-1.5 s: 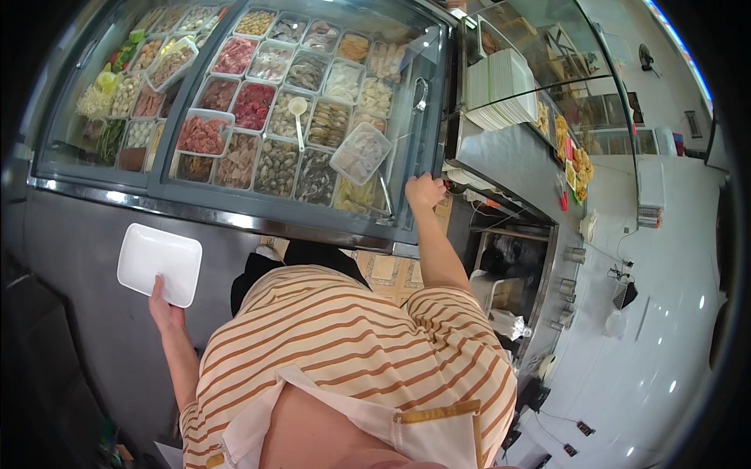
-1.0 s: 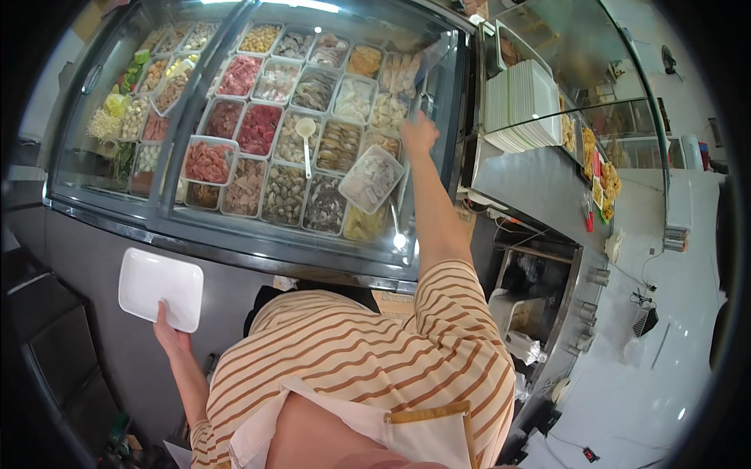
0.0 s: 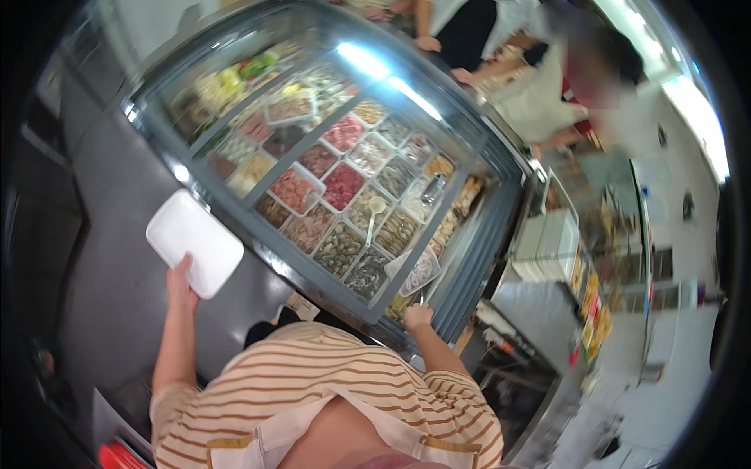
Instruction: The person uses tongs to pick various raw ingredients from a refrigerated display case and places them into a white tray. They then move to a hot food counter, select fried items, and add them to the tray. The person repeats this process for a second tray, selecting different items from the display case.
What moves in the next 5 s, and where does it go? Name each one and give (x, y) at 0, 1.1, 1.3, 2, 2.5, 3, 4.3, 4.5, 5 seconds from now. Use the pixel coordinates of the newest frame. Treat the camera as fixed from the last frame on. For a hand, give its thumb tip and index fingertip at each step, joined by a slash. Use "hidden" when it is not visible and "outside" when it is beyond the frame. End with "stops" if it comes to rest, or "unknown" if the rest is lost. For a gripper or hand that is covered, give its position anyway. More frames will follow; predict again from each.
white rectangular tray: (195, 243) (148, 126) (145, 123) (158, 86) (190, 74) (219, 82) (249, 94) (255, 100) (268, 96)
steel tongs: (422, 300) (465, 138) (318, 45) (204, 38) (238, 58) (265, 65) (350, 91) (358, 95) (278, 59)
sliding glass lid with grey frame: (252, 108) (252, 108) (252, 108) (274, 88) (295, 119) (322, 132) (397, 171) stops
orange and white crab stick: hidden hidden hidden hidden hidden hidden (359, 94) (359, 94) (276, 63)
left hand: (187, 254)/(188, 247) (137, 133)/(145, 133) (136, 126)/(142, 128) (149, 86)/(155, 88) (183, 73)/(189, 77) (210, 79)/(216, 85) (241, 92)/(247, 96) (246, 97)/(251, 101) (257, 95)/(267, 94)
right hand: (403, 322)/(408, 315) (467, 170)/(471, 169) (319, 71)/(331, 64) (218, 54)/(221, 49) (256, 79)/(261, 69) (276, 95)/(284, 82) (352, 104)/(352, 111) (360, 109)/(359, 114) (291, 83)/(296, 71)

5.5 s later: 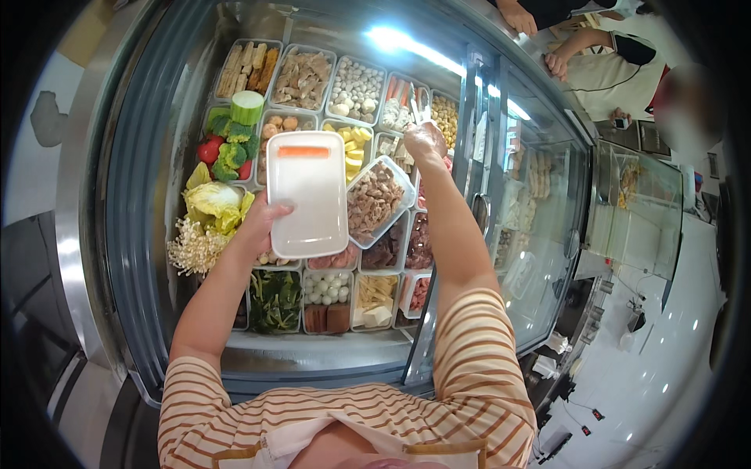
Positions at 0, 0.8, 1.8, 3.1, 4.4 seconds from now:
white rectangular tray: (307, 195) (296, 231) (171, 361) (234, 313) (202, 318)
steel tongs: (419, 113) (352, 216) (277, 244) (318, 338) (367, 303)
orange and white crab stick: (304, 151) (278, 189) (134, 335) (192, 266) (175, 271)
bunch of enoki mushrooms: (197, 249) (197, 249) (197, 249) (182, 377) (186, 292)
small pale food piece: hidden (301, 197) (150, 330) hidden hidden
left hand: (292, 209)/(296, 188) (284, 249)/(284, 212) (171, 386)/(161, 360) (225, 349)/(218, 294) (189, 346)/(184, 295)
right hand: (410, 128)/(418, 135) (386, 245)/(386, 208) (319, 250)/(307, 227) (341, 357)/(333, 340) (367, 342)/(390, 318)

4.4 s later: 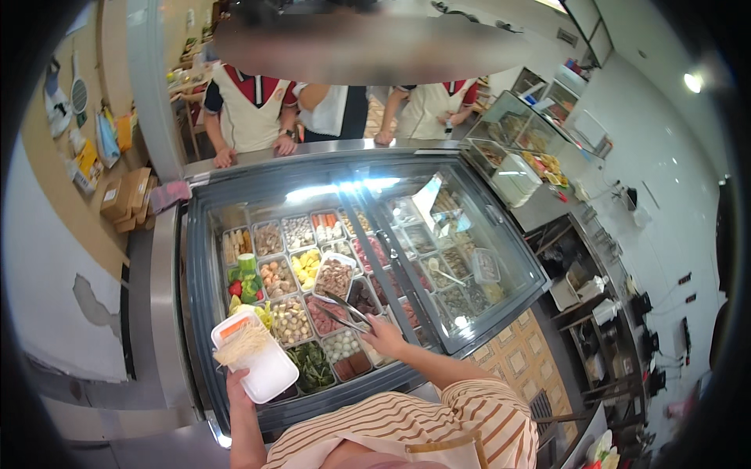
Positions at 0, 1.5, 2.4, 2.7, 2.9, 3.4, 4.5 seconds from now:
white rectangular tray: (255, 356) (257, 378) (256, 381) (256, 382) (257, 383) (257, 387) hidden
steel tongs: (345, 313) (365, 337) (367, 337) (367, 338) (367, 339) (349, 348) (364, 341)
orange and white crab stick: (233, 327) (239, 346) (239, 351) (239, 352) (240, 353) (238, 356) hidden
bunch of enoki mushrooms: (242, 345) (244, 366) (244, 370) (244, 372) (245, 372) (244, 376) hidden
left hand: (249, 373)/(241, 349) (217, 379)/(243, 363) unknown
right hand: (362, 338)/(366, 317) (378, 360)/(385, 340) (378, 360)/(385, 339) (378, 360)/(383, 341) (378, 361)/(383, 340) (370, 363)/(372, 340) (397, 347)/(400, 319)

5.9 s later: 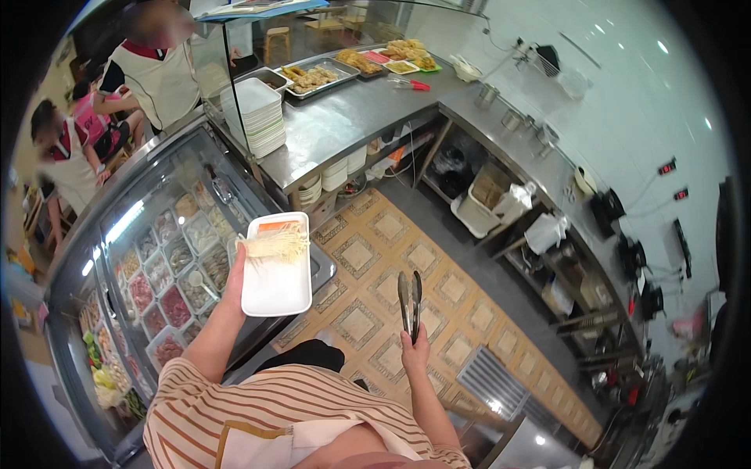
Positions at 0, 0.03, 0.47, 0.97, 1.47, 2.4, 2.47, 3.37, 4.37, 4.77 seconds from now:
white rectangular tray: (277, 265) (283, 256) (352, 160) (353, 130) (345, 106) (340, 97) stops
white rectangular tray: (251, 100) (251, 100) (251, 100) (251, 100) (251, 100) (229, 128) (226, 130) (245, 96) (328, 109) (324, 116)
steel tongs: (411, 306) (413, 292) (499, 296) (473, 142) (389, 70) (384, 59) stops
red-handled tongs: (410, 84) (410, 84) (410, 84) (410, 84) (410, 84) (405, 89) (406, 88) (374, 80) (367, 91) (366, 93)
orange and white crab stick: (278, 226) (283, 219) (339, 147) (333, 124) (331, 103) (321, 98) stops
bunch of enoki mushrooms: (275, 244) (280, 237) (344, 151) (345, 125) (338, 102) (332, 95) stops
left hand: (239, 245)/(274, 243) (246, 237)/(280, 236) (326, 158)/(340, 161) (332, 135)/(332, 140) (334, 115)/(328, 118) (224, 141)/(207, 148) (222, 143)/(203, 150) (265, 117)/(249, 119) (342, 121)/(327, 120) (335, 123)/(321, 128)
right hand: (401, 336)/(416, 325) (405, 325)/(419, 314) (488, 320)/(498, 319) (476, 186)/(481, 181) (392, 112)/(395, 99) (415, 100)/(417, 96) (414, 99)/(417, 97) (385, 91)/(383, 89) (378, 103)/(378, 99) (379, 103)/(377, 98)

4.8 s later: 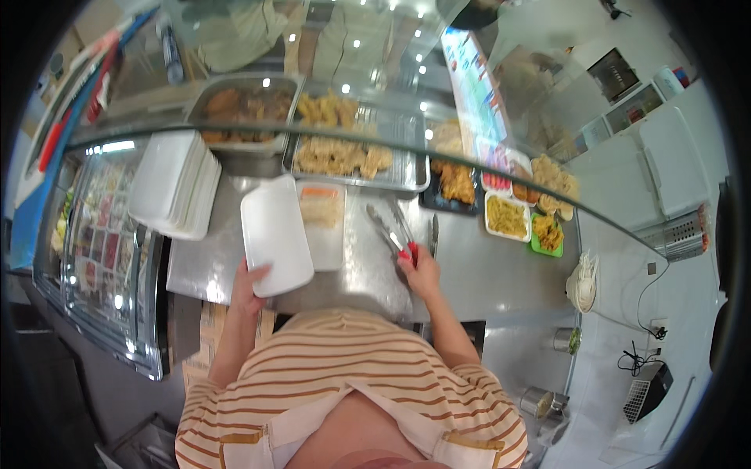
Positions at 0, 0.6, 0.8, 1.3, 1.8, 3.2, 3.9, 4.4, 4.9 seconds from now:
white rectangular tray: (277, 236) (276, 249) (279, 251) (274, 247) (275, 245) (272, 255) (271, 255) (268, 256) (275, 249)
red-handled tongs: (395, 233) (394, 237) (390, 234) (391, 236) (414, 229) (352, 111) (339, 111) (425, 179) (468, 200)
left hand: (268, 267)/(263, 248) (263, 264)/(261, 249) (260, 257)/(264, 247) (261, 254)/(269, 247) (263, 252)/(268, 247) (260, 263)/(266, 255) (250, 259)/(264, 257) (245, 259)/(264, 254) (251, 251)/(269, 248)
right hand: (400, 260)/(413, 245) (401, 263)/(414, 248) (397, 261)/(410, 245) (396, 264)/(408, 253) (415, 250)/(427, 241) (358, 125)/(368, 127) (348, 130)/(358, 131) (418, 197)/(429, 193) (473, 217)/(478, 220)

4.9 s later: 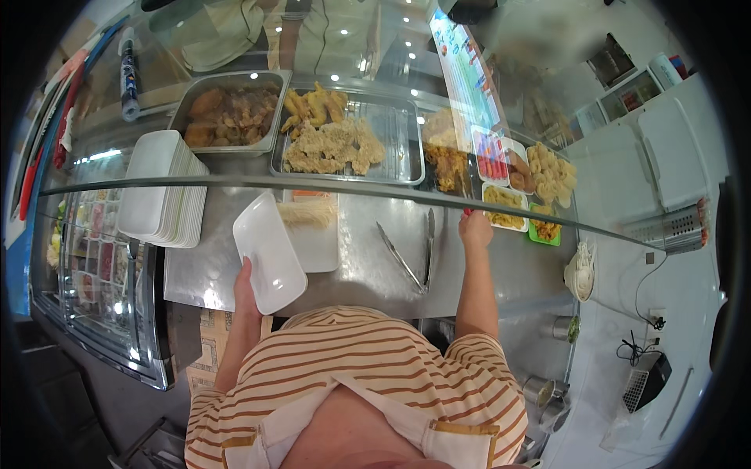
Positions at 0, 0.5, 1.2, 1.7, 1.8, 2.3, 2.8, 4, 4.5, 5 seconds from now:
red-handled tongs: (465, 193) (406, 204) (343, 229) (368, 218) (367, 218) (357, 229) stops
right hand: (469, 210)/(475, 213) (406, 217)/(414, 203) (353, 260)/(359, 241) (368, 248)/(378, 236) (367, 246)/(376, 235) (362, 256)/(368, 242) stops

